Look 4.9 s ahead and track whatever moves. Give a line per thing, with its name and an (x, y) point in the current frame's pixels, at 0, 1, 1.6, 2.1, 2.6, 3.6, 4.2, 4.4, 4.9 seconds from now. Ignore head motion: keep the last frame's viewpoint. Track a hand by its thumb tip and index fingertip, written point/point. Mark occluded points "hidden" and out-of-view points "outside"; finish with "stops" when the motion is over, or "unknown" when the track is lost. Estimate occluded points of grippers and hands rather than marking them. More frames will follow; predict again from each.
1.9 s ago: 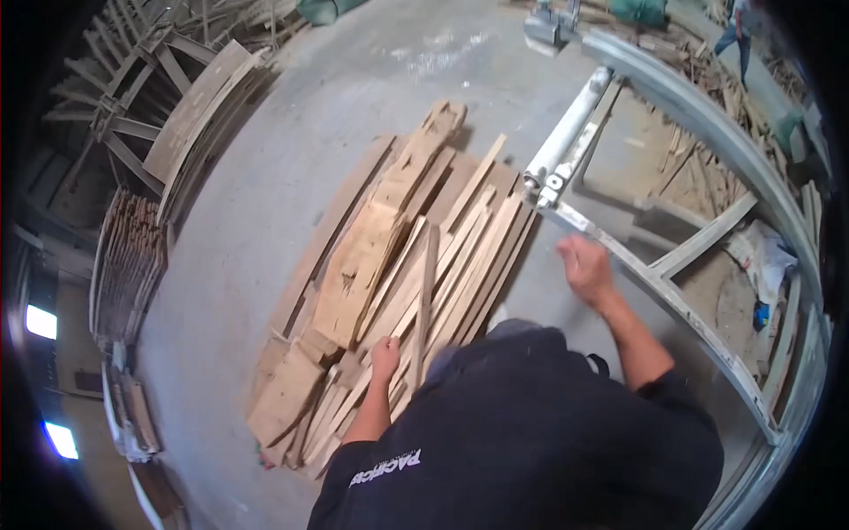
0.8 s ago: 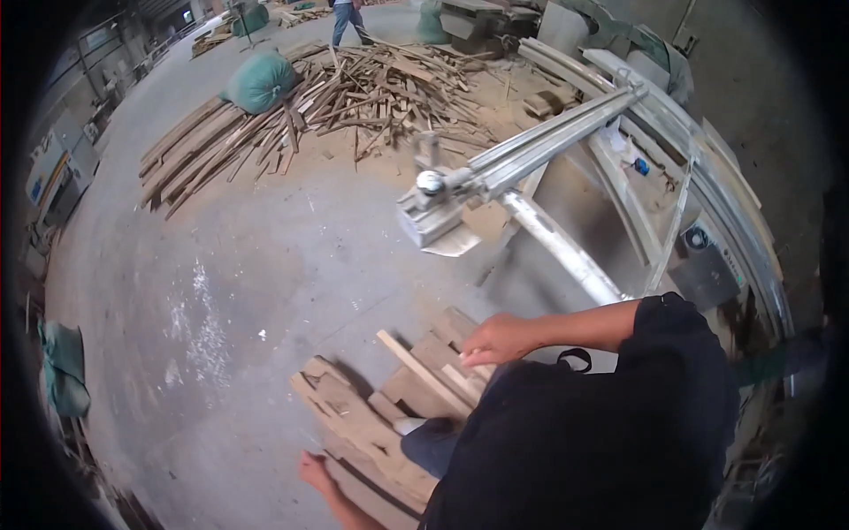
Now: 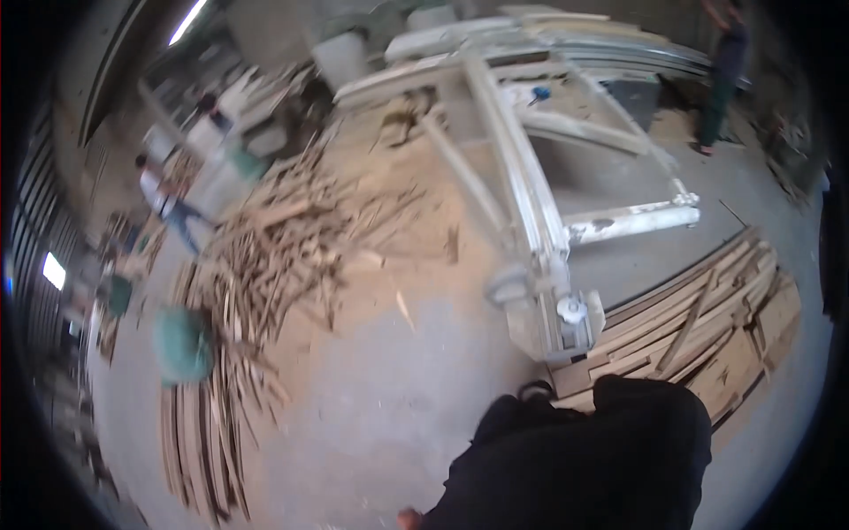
left hand: (412, 492)/(411, 493) (341, 306)/(341, 307) (339, 246)/(340, 250) (358, 201)/(359, 204) (362, 136)/(362, 144) (392, 68)/(389, 71) (418, 60)/(418, 62) stops
right hand: (555, 412)/(558, 408) (457, 315)/(463, 323) (451, 203)/(454, 211) (445, 188)/(447, 189) (426, 106)/(429, 110) (418, 68)/(420, 70) (417, 22)/(419, 21) (419, 6)/(420, 5) (464, 32)/(469, 31)

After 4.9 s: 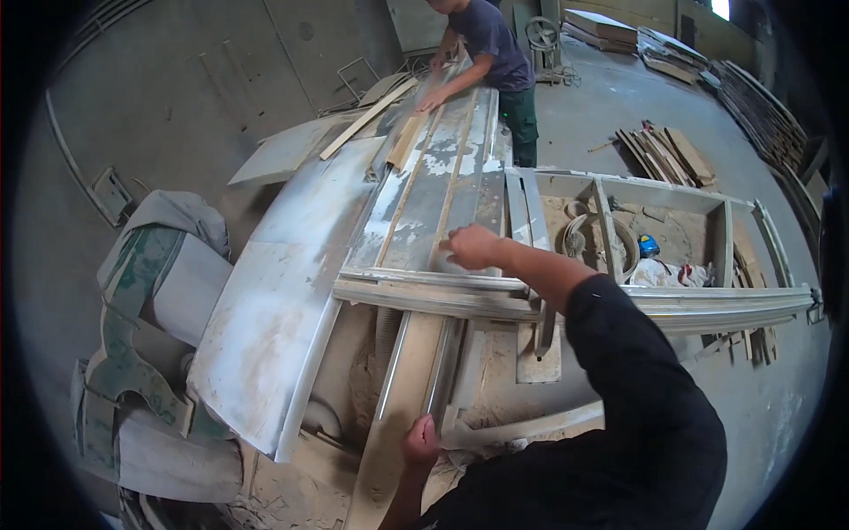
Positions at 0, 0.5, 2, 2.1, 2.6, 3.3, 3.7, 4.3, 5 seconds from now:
left hand: (429, 421)/(430, 416) (406, 404)/(406, 398) (387, 255)/(388, 255) (387, 255)/(388, 256) (386, 256)/(387, 257) (385, 258)/(387, 258) (385, 260)/(387, 260) (386, 249)/(387, 252) (401, 210)/(398, 207)
right hand: (452, 261)/(449, 251) (465, 257)/(465, 249) (448, 219)/(451, 218) stops

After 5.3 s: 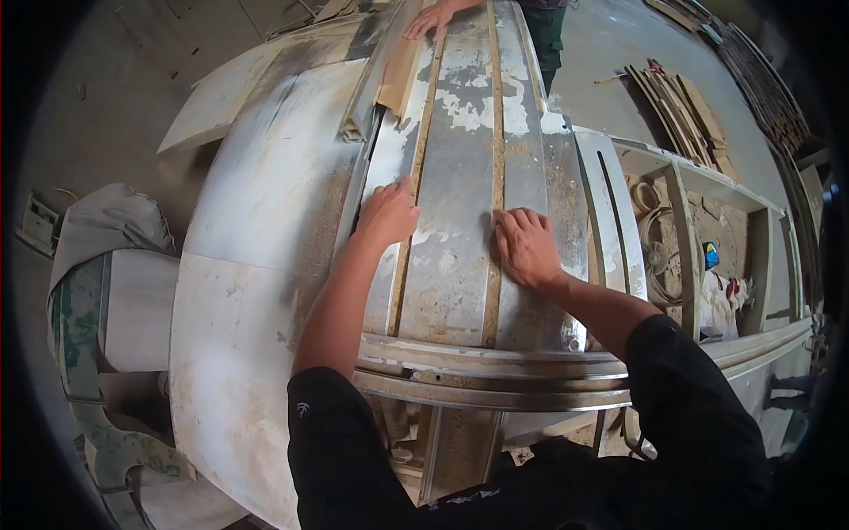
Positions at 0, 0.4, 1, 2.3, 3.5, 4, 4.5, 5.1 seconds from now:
left hand: (415, 209)/(405, 180) (438, 298)/(427, 268) (422, 333)/(419, 328) (406, 139)/(401, 122) (386, 120)/(383, 114) (382, 124)/(380, 121) (381, 125)/(377, 119) (377, 132)/(375, 127)

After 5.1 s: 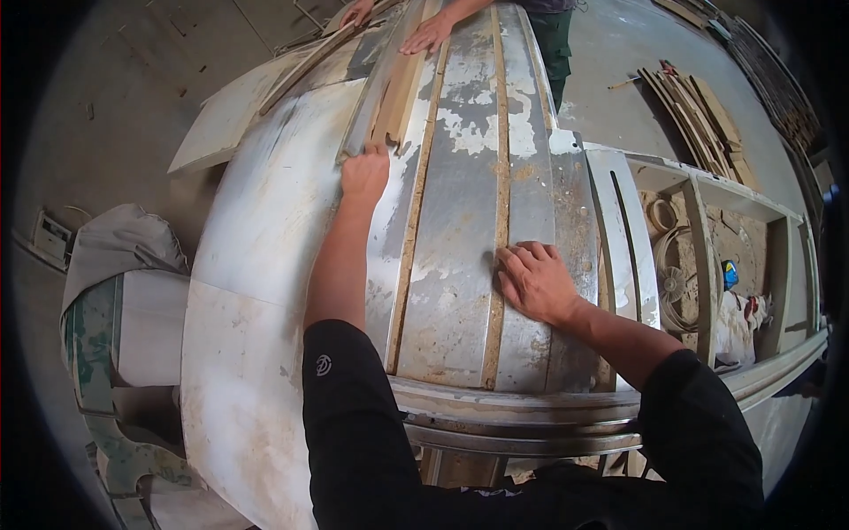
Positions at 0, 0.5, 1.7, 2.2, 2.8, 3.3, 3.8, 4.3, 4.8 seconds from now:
long thin wooden strip: (390, 90) (390, 90) (392, 94) (389, 97) (390, 93) (391, 94) (392, 96) (393, 99) (387, 118)
left hand: (376, 158)/(374, 153) (377, 162)/(373, 157) (372, 180)/(373, 170) (370, 180)/(372, 169) (372, 176)/(372, 169) (367, 177)/(371, 165) (369, 178)/(372, 170) (365, 183)/(370, 172) (366, 190)/(369, 184)

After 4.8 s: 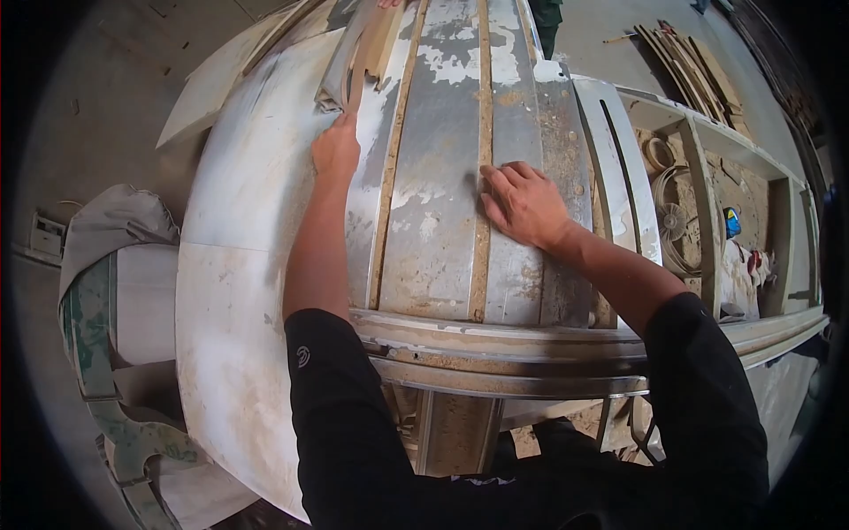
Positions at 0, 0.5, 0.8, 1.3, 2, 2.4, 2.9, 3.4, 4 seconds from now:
long thin wooden strip: (363, 56) (365, 48) (363, 49) (360, 66) (357, 63) (358, 58) (351, 73) (356, 61) (357, 61)
left hand: (345, 129)/(349, 123) (346, 137)/(351, 132) (344, 139)/(351, 130) (348, 141)/(356, 130) (359, 147)/(354, 142) (359, 140)/(356, 139) (352, 142)/(353, 135) (354, 144)/(353, 137) (339, 123)/(324, 108)
right hand: (489, 199)/(488, 171) (490, 200)/(489, 174) (489, 202)/(489, 174) (471, 184)/(475, 175) (343, 106)/(346, 101) (341, 94)/(345, 93) (362, 111)/(360, 100) (357, 128)/(354, 120) (353, 130)/(351, 125)

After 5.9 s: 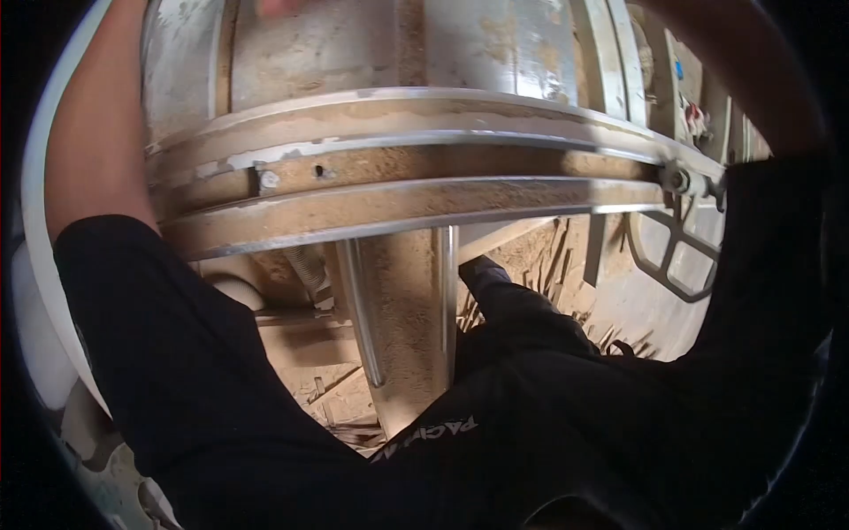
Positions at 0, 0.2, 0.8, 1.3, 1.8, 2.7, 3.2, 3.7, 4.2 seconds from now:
right hand: (264, 3)/outside (457, 274)/(383, 167) (445, 212)/(371, 132) (463, 254)/(400, 172) (460, 252)/(390, 183) (481, 230)/(426, 129) (468, 241)/(408, 162) outside outside

